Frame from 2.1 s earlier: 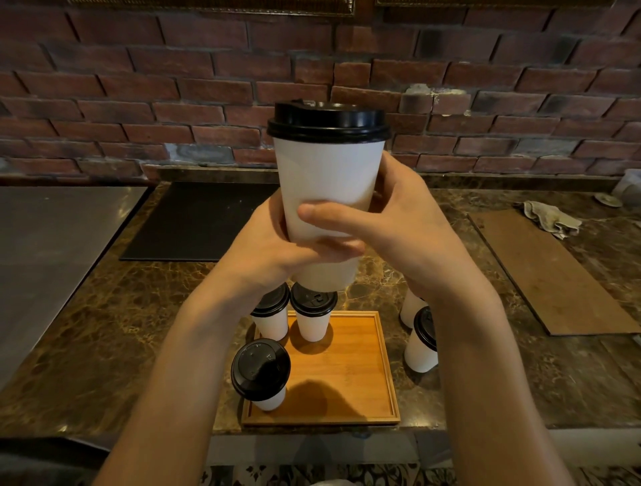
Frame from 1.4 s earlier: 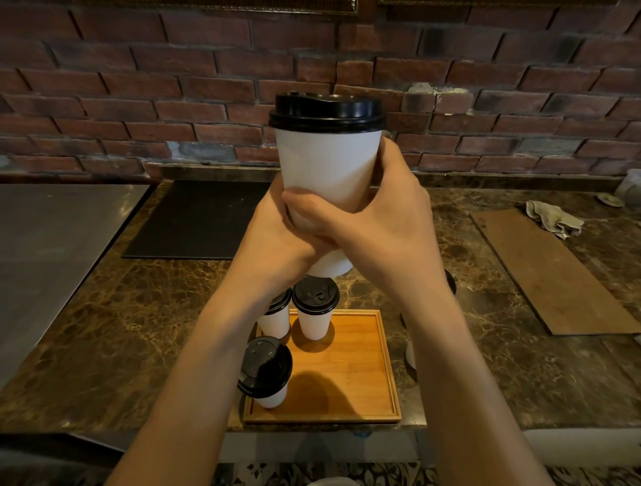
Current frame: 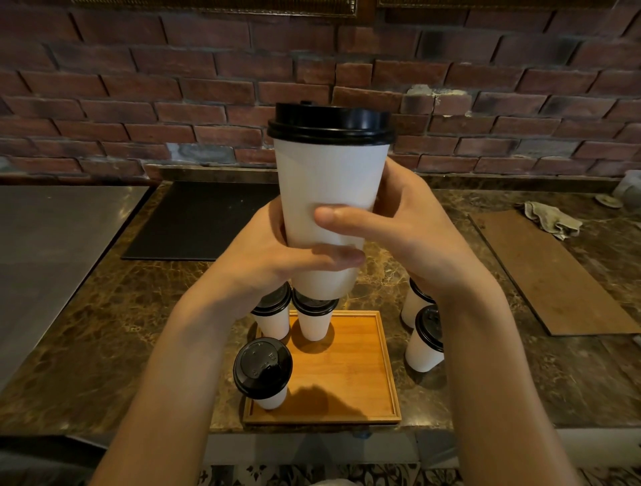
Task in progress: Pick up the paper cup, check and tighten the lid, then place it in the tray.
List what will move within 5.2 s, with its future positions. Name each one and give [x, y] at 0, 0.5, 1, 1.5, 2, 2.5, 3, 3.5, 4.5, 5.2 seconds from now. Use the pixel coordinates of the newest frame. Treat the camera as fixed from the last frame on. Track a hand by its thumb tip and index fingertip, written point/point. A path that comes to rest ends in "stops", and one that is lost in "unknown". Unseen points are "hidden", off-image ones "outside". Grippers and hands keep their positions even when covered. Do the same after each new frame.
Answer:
left hand: [354, 262]/[351, 195] [337, 231]/[322, 188] [340, 223]/[325, 189] [348, 244]/[331, 179] [349, 261]/[347, 194] [348, 262]/[337, 197] [334, 227]/[321, 189] [360, 251]/[334, 184] [358, 268]/[345, 194] [337, 238]/[330, 196]
right hand: [319, 215]/[327, 155] [286, 198]/[335, 139] [279, 195]/[351, 137] [300, 198]/[335, 138] [317, 220]/[325, 158] [302, 216]/[322, 153] [282, 198]/[341, 142] [308, 198]/[333, 144] [312, 220]/[326, 161] [280, 207]/[339, 153]

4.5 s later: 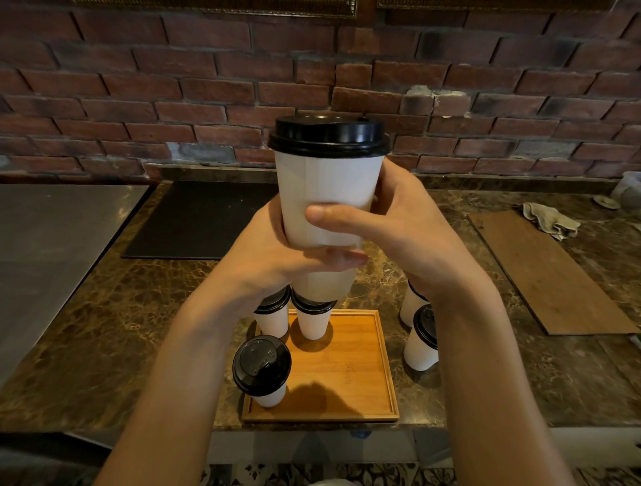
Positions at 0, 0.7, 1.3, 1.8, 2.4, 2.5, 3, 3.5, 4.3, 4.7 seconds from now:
white paper cup with black lid: [327, 202] [322, 199] [341, 206] [355, 279] [353, 351] [352, 358] [334, 358] [313, 361] stops
left hand: [357, 265]/[343, 192] [336, 236]/[329, 194] [294, 247]/[274, 187] [219, 299]/[206, 277] [230, 373]/[219, 348] stops
right hand: [311, 216]/[325, 159] [280, 204]/[338, 151] [311, 228]/[362, 154] [337, 308]/[370, 246] [335, 375]/[366, 325] [335, 380]/[366, 332] [314, 384]/[346, 335] [294, 390]/[327, 337] [404, 351]/[456, 316] [406, 344]/[452, 324]

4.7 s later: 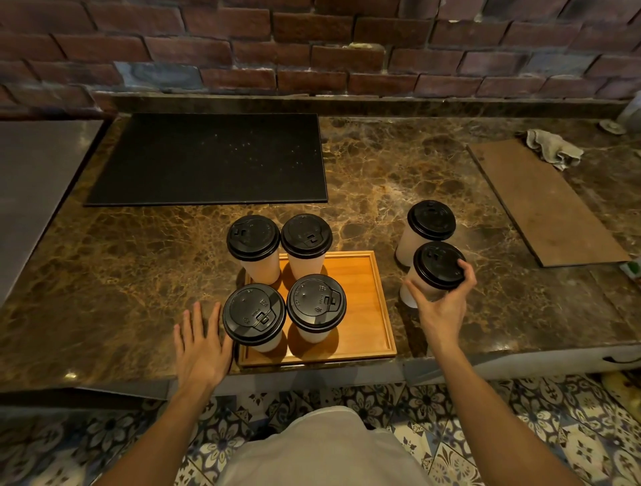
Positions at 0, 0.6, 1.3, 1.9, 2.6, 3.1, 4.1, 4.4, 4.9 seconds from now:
white paper cup with black lid: [433, 275] [440, 246] [315, 49] [209, 112] [232, 126] hidden [245, 47] hidden hidden
left hand: [227, 324]/[208, 298] [226, 328]/[208, 299] [218, 316]/[210, 298] [303, 231]/[222, 99] [336, 229]/[277, 126] [334, 257]/[306, 142] [339, 189]/[264, 82] [324, 217]/[298, 100] [320, 204]/[288, 91]
right hand: [405, 285]/[453, 262] [412, 256]/[471, 221] [278, 134]/outside [215, 181]/[283, 34] outside [221, 77]/[190, 59] outside [186, 8]/outside outside

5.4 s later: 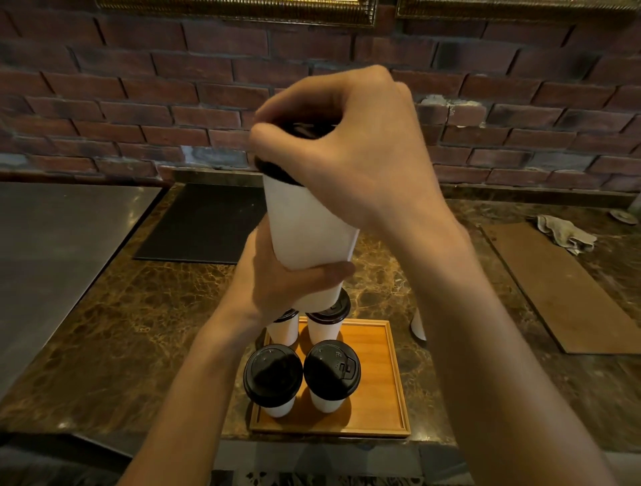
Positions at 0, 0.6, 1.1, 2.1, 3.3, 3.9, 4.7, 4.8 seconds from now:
white paper cup with black lid: [312, 220] [319, 223] [322, 239] [321, 236] [324, 244] [323, 245] [327, 223] [328, 223]
left hand: [347, 268]/[319, 205] [355, 279]/[326, 205] [343, 313]/[356, 228] [340, 305]/[336, 227] [335, 319]/[351, 252] [335, 321]/[347, 250] [351, 267]/[319, 219] [348, 263]/[313, 216]
right hand: [247, 117]/[250, 115] [251, 148]/[253, 145] [289, 184]/[247, 110] [293, 262]/[304, 195] [305, 277]/[313, 199] [296, 272]/[318, 193] [285, 242]/[340, 186] [284, 240]/[341, 187]

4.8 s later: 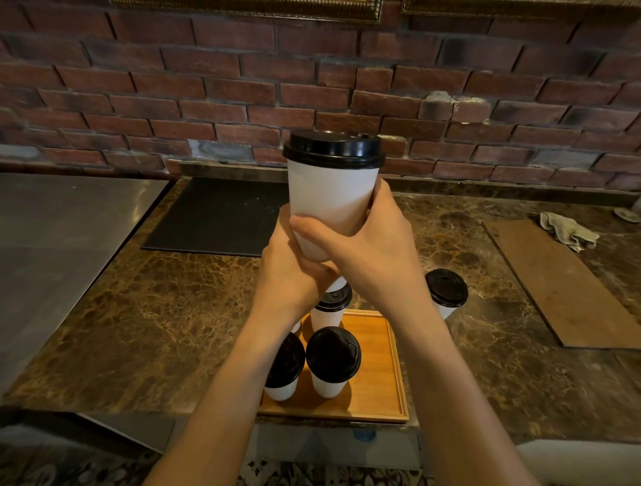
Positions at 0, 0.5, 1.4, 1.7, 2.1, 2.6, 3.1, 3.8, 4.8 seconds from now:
white paper cup with black lid: [332, 206] [333, 202] [337, 218] [339, 213] [341, 211] [346, 209] [345, 225] [336, 199] [345, 212]
left hand: [350, 243]/[318, 200] [354, 265]/[334, 203] [350, 284]/[345, 216] [362, 276]/[339, 209] [356, 262]/[336, 211] [363, 292]/[348, 218] [357, 293]/[370, 222] [355, 243]/[333, 197] [364, 286]/[358, 212]
right hand: [290, 220]/[345, 173] [301, 214]/[342, 159] [317, 243]/[338, 179] [307, 234]/[345, 171] [303, 227]/[355, 167] [314, 227]/[347, 165] [329, 248]/[338, 183] [296, 214]/[358, 151] [329, 228]/[344, 168]

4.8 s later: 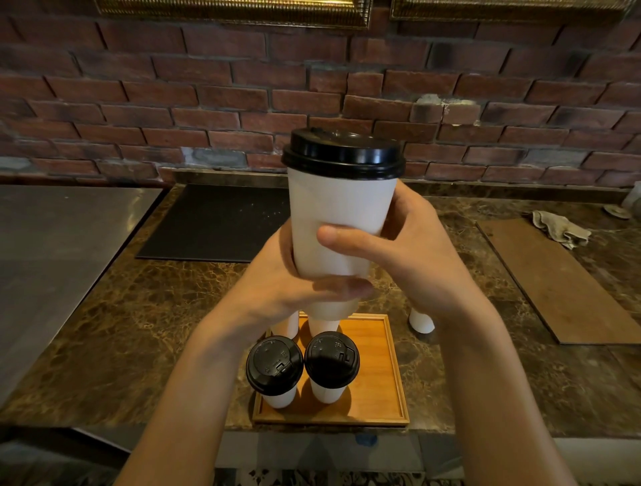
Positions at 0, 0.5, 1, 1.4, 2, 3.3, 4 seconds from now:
white paper cup with black lid: [339, 218] [338, 225] [339, 209] [341, 204] [344, 216] [340, 206] [337, 216]
left hand: [359, 292]/[352, 217] [358, 292]/[355, 221] [357, 240]/[335, 208] [375, 270]/[336, 194] [362, 279]/[347, 203] [363, 268]/[341, 198] [357, 281]/[349, 210]
right hand: [322, 235]/[336, 175] [317, 237]/[333, 179] [294, 220]/[357, 158] [301, 212]/[349, 157] [322, 229]/[340, 171] [307, 212]/[348, 159] [317, 224]/[333, 170]

